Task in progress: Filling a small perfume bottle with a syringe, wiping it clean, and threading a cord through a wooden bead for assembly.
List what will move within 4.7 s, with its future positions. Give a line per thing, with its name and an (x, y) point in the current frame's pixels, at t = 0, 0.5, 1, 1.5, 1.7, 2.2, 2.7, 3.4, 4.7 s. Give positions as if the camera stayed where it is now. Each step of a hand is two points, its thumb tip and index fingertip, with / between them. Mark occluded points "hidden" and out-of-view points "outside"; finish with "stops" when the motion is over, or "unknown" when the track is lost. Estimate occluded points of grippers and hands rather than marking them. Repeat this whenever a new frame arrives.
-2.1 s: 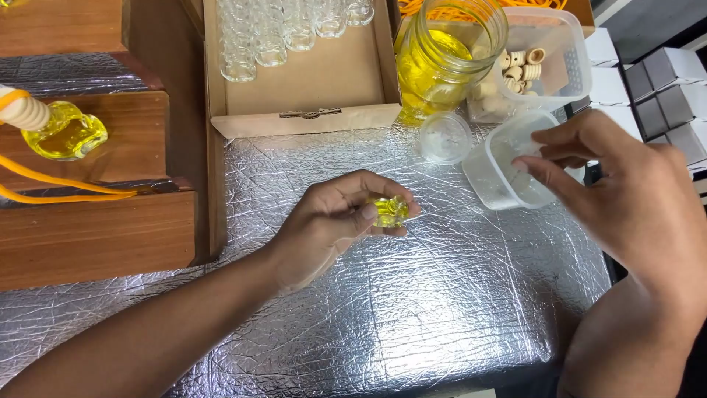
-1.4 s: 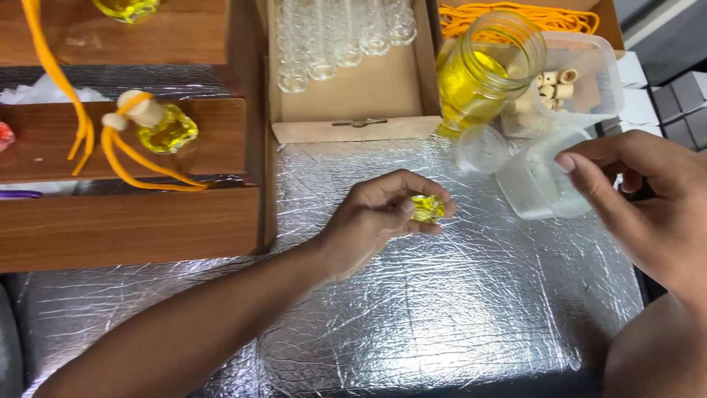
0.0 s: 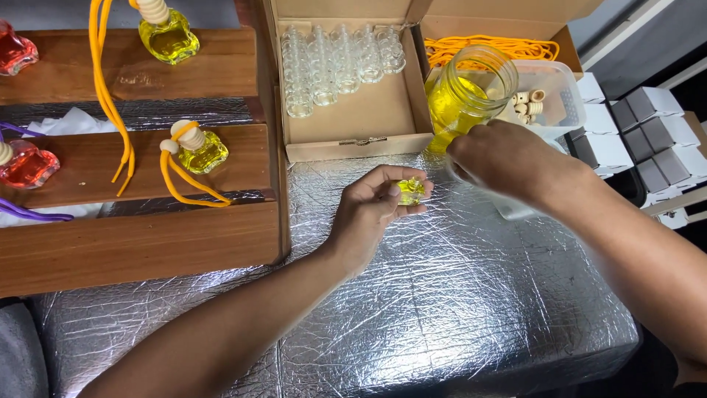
small glass perfume bottle with yellow liquid: (411, 191) (412, 195) (413, 195) (420, 199) (422, 198) (428, 198) (425, 196) (425, 203) (434, 207)
left hand: (402, 190)/(423, 172) (407, 195)/(430, 179) (410, 198)/(428, 188) (414, 201)/(433, 193) (418, 203)/(433, 191) (423, 200)/(428, 166) (419, 200)/(420, 175) (418, 208)/(417, 179) (422, 202)/(411, 168)
right hand: (466, 178)/(466, 171) (457, 179)/(454, 169) (459, 163)/(465, 157) (457, 181)/(460, 175) (447, 204)/(447, 186) (469, 196)/(450, 180) (451, 204)/(438, 179) (419, 229)/(429, 188) (425, 213)/(436, 178)

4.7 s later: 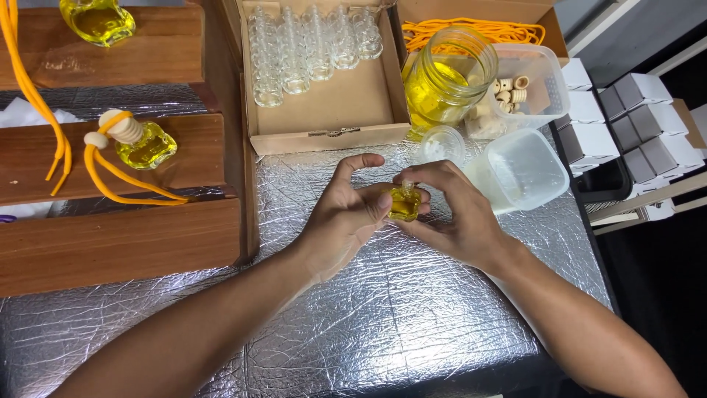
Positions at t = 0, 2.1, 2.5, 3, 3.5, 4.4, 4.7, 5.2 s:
small glass perfume bottle with yellow liquid: (404, 203) (405, 197) (400, 202) (434, 175) (407, 206) (396, 187) (373, 218) (377, 210)
dark grey cloth: hidden hidden (120, 341) (369, 282) (370, 223) (408, 215) (403, 209) (390, 218)
left hand: (391, 198)/(382, 161) outside (160, 338)/(121, 321) (347, 293)/(402, 258) (314, 214)/(338, 166) (360, 200)/(354, 204) (349, 191)/(356, 208) (350, 207)/(358, 198)
right hand: (396, 210)/(404, 173) (400, 224)/(407, 178) (393, 226)/(401, 180) (417, 198)/(448, 147) (394, 235)/(406, 180) (389, 209)/(393, 164) (379, 238)/(372, 192) (382, 239)/(380, 198)

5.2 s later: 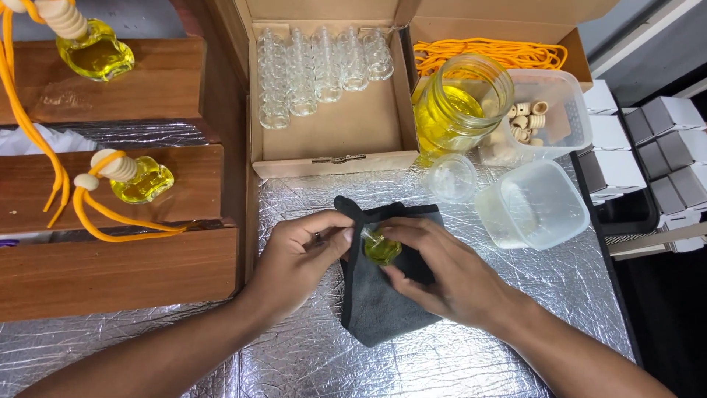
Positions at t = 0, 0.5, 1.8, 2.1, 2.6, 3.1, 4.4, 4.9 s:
left hand: (353, 241)/(362, 231) (340, 227)/(359, 228) (359, 247)/(354, 255) (356, 244)/(352, 253) (358, 246)/(359, 245) (368, 255)/(363, 252) (379, 274)/(372, 272) (367, 249)/(360, 248)
right hand: (385, 277)/(384, 236) (393, 267)/(383, 226) (388, 273)/(379, 238) (384, 278)/(383, 242) (387, 267)/(377, 239) (383, 280)/(384, 227) (378, 277)/(378, 223) (386, 263)/(403, 213)

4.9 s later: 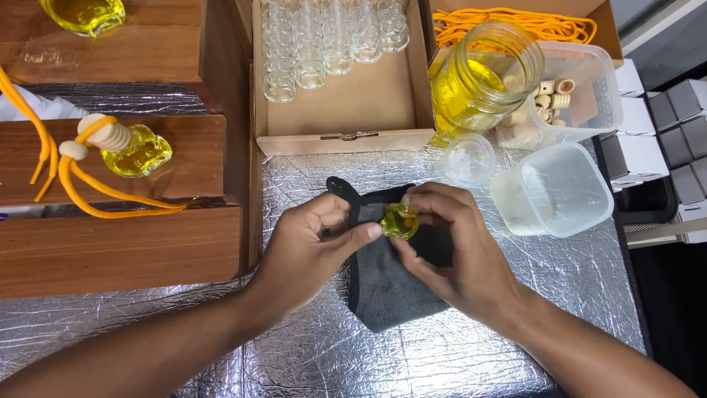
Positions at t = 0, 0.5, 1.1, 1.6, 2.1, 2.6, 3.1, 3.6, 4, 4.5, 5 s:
small glass perfume bottle with yellow liquid: (399, 221) (396, 237) (399, 236) (390, 251) (386, 240) (395, 221) (386, 237) (387, 236) (389, 235) (441, 192) (467, 191)
dark grey cloth: (395, 265) (397, 268) (400, 262) (392, 270) (395, 267) (397, 264) (401, 264) (398, 265) (399, 269) (405, 263) (409, 257)
left hand: (378, 233)/(370, 232) (383, 248)/(379, 230) (361, 213)/(358, 208) (379, 250)/(372, 231) (380, 251)/(369, 219) (374, 229)/(358, 199) (370, 229)/(386, 209) (384, 251)/(340, 264) (384, 245)/(382, 238) (366, 229)/(348, 168) (407, 332)/(430, 297)
right hand: (397, 249)/(419, 196) (389, 275)/(391, 220) (401, 271)/(416, 220) (380, 265)/(389, 235) (378, 268)/(391, 217) (401, 249)/(412, 217) (387, 268)/(390, 223) (388, 261)/(383, 223) (382, 265)/(390, 210) (427, 216)/(455, 174) (447, 215)/(500, 183)

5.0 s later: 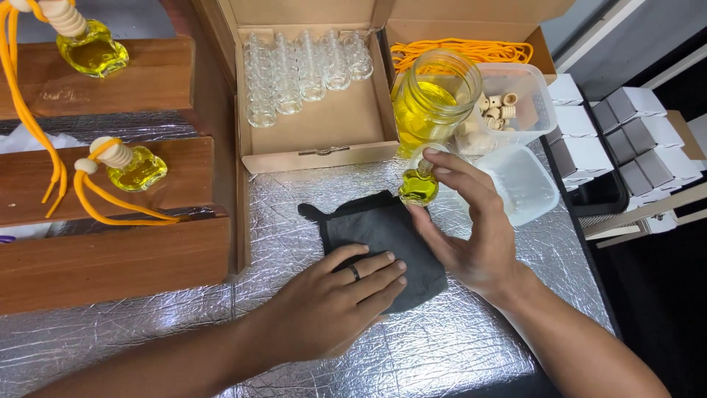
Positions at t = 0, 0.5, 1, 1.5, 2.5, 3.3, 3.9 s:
small glass perfume bottle with yellow liquid: (419, 185) (404, 195) (365, 204) (360, 207) (364, 194) (355, 190) (355, 188)
dark grey cloth: (381, 252) (299, 339) (192, 346) (10, 358) stops
left hand: (383, 319)/(401, 285) (344, 392)/(312, 377) unknown
right hand: (407, 209)/(441, 173) (396, 219)/(408, 186) (370, 230)/(363, 200) (371, 221)/(370, 217) (380, 205)/(378, 199) (377, 205)/(365, 193) (376, 208)/(363, 188)

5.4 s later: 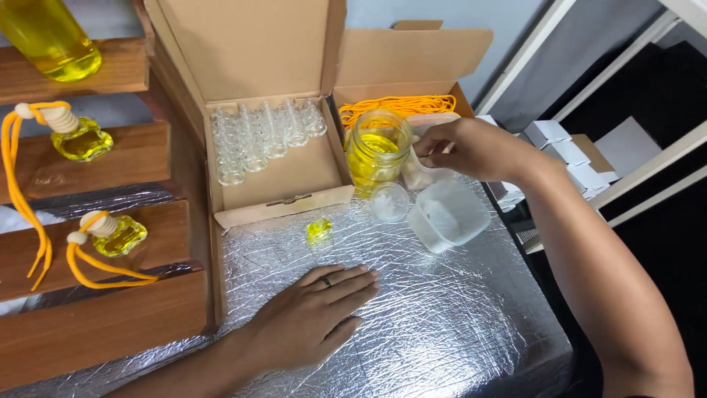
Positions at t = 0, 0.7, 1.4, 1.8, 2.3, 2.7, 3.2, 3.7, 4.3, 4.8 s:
ribbed wooden bead cap: hidden (425, 144) (408, 216) (381, 251) (350, 291) (347, 289) (341, 272) (344, 268) (339, 270) (353, 287)
left hand: (361, 323)/(380, 288) (359, 321)/(381, 287) (348, 302)/(366, 286) (340, 294)/(349, 277) (350, 306)/(344, 280) (352, 299)/(344, 279) (343, 286)/(337, 267) (333, 277)/(342, 252) (342, 282)/(345, 260) (355, 299)/(355, 282)
right hand: (429, 161)/(419, 157) (426, 148)/(413, 139) (422, 210)/(399, 206) (388, 253)/(371, 245) (357, 290)/(344, 280) (356, 288)/(344, 281) (356, 276)/(342, 269) (353, 281)/(351, 264) (353, 275)/(348, 275) (417, 223)/(411, 223)

